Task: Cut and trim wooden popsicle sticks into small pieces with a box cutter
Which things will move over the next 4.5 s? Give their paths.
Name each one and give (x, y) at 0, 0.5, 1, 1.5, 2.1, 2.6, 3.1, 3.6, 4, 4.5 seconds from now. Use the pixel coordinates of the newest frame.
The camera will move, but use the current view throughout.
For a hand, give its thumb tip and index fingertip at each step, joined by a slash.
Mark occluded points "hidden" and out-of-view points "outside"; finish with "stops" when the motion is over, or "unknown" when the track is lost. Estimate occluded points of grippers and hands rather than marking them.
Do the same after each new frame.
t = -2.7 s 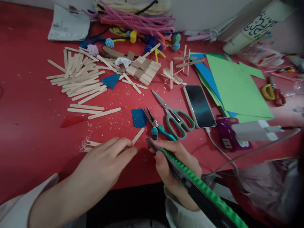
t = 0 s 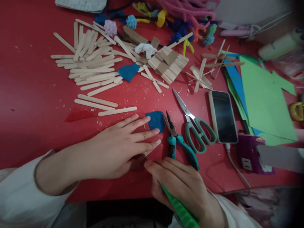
green and black box cutter: (177, 206) (203, 201) (193, 196) (189, 191) (193, 195) (195, 198) (200, 201) (212, 212) (212, 214) (213, 218)
left hand: (131, 155)/(156, 147) (137, 158)/(158, 148) (137, 158)/(159, 146) (138, 158)/(158, 147) (140, 160)/(140, 151) (137, 151)/(141, 151) (137, 150)/(139, 152) (142, 154)/(140, 152) (145, 152)/(139, 155) (144, 152)/(138, 157)
right hand: (150, 178)/(141, 169) (171, 167)/(162, 165) (167, 166)/(155, 164) (167, 164)/(156, 164) (164, 165)/(155, 162) (162, 165)/(155, 161) (161, 165)/(154, 164) (173, 171)/(173, 166) (171, 168)/(170, 168) (172, 170)/(168, 171)

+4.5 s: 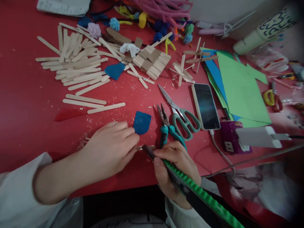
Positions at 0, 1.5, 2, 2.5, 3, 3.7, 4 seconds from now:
green and black box cutter: (191, 189) (231, 179) (201, 189) (200, 192) (202, 186) (206, 185) (196, 198)

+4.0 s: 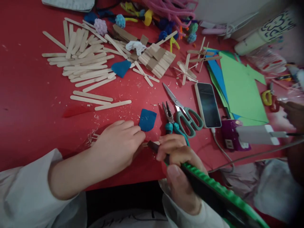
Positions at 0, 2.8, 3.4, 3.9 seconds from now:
green and black box cutter: (207, 188) (171, 167) (171, 171) (209, 205)
right hand: (169, 162)/(170, 170) (163, 163)/(155, 150) (163, 160)/(154, 150) (170, 163)/(161, 154)

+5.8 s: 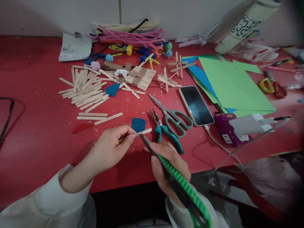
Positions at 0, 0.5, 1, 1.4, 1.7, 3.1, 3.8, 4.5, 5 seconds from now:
green and black box cutter: (177, 182) (179, 179) (176, 180) (178, 181) (177, 180) (175, 181) (179, 178) (185, 182) (187, 182)
wooden popsicle stick: (137, 134) (136, 133) (137, 136) (135, 132) (137, 135) (138, 135) (138, 136) (140, 149) (137, 146)
left hand: (136, 135)/(135, 141) (135, 133)/(132, 140) (135, 135)/(132, 142) (134, 132)/(131, 139) (135, 134)/(131, 141) (136, 135)/(132, 142) (134, 135)/(133, 140) (136, 145)/(133, 149) (135, 147)/(131, 149)
right hand: (154, 155)/(149, 146) (156, 156)/(153, 146) (152, 156)/(148, 146) (154, 157)/(150, 147) (154, 157)/(149, 147) (153, 158)/(149, 148) (156, 154)/(152, 146) (159, 156)/(154, 147) (160, 158)/(154, 149)

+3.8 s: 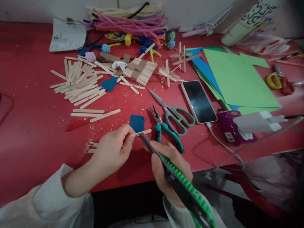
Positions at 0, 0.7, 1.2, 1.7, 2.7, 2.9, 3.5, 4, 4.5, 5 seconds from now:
green and black box cutter: (180, 182) (186, 187) (189, 186) (185, 187) (171, 183) (166, 183) (175, 183) (183, 179) (178, 186) (172, 182)
wooden popsicle stick: (137, 134) (138, 149) (136, 145) stops
left hand: (132, 133)/(131, 139) (134, 144)/(131, 148) (133, 146)/(129, 148) (133, 146)/(129, 148) (132, 144)/(133, 148) (130, 145)/(132, 148) (134, 141)/(147, 141) (134, 144)/(132, 147) stops
right hand: (155, 154)/(151, 146) (158, 157)/(153, 148) (159, 158)/(153, 149) (155, 160)/(148, 153) (149, 157)/(141, 153) (147, 157)/(138, 153) (148, 156)/(141, 154) (151, 152)/(145, 149) (153, 160)/(147, 154) (149, 156)/(142, 151)

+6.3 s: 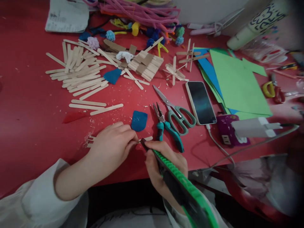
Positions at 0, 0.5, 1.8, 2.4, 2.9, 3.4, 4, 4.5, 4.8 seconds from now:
green and black box cutter: (180, 183) (191, 171) (189, 176) (194, 177) (189, 169) (181, 172) (175, 170) (163, 170) (159, 171)
left hand: (133, 140)/(133, 144) (133, 141)/(133, 144) (136, 146)/(133, 145) (134, 145)/(129, 146) (133, 137)/(129, 140) (134, 140)/(129, 143) (133, 139)/(129, 143) stops
right hand: (151, 150)/(146, 148) (154, 147)/(150, 143) (158, 151)/(154, 148) (159, 153)/(156, 147) (161, 152)/(160, 144) (155, 153)/(151, 145) (153, 154)/(148, 147) (153, 157)/(144, 149) (151, 156)/(140, 149)

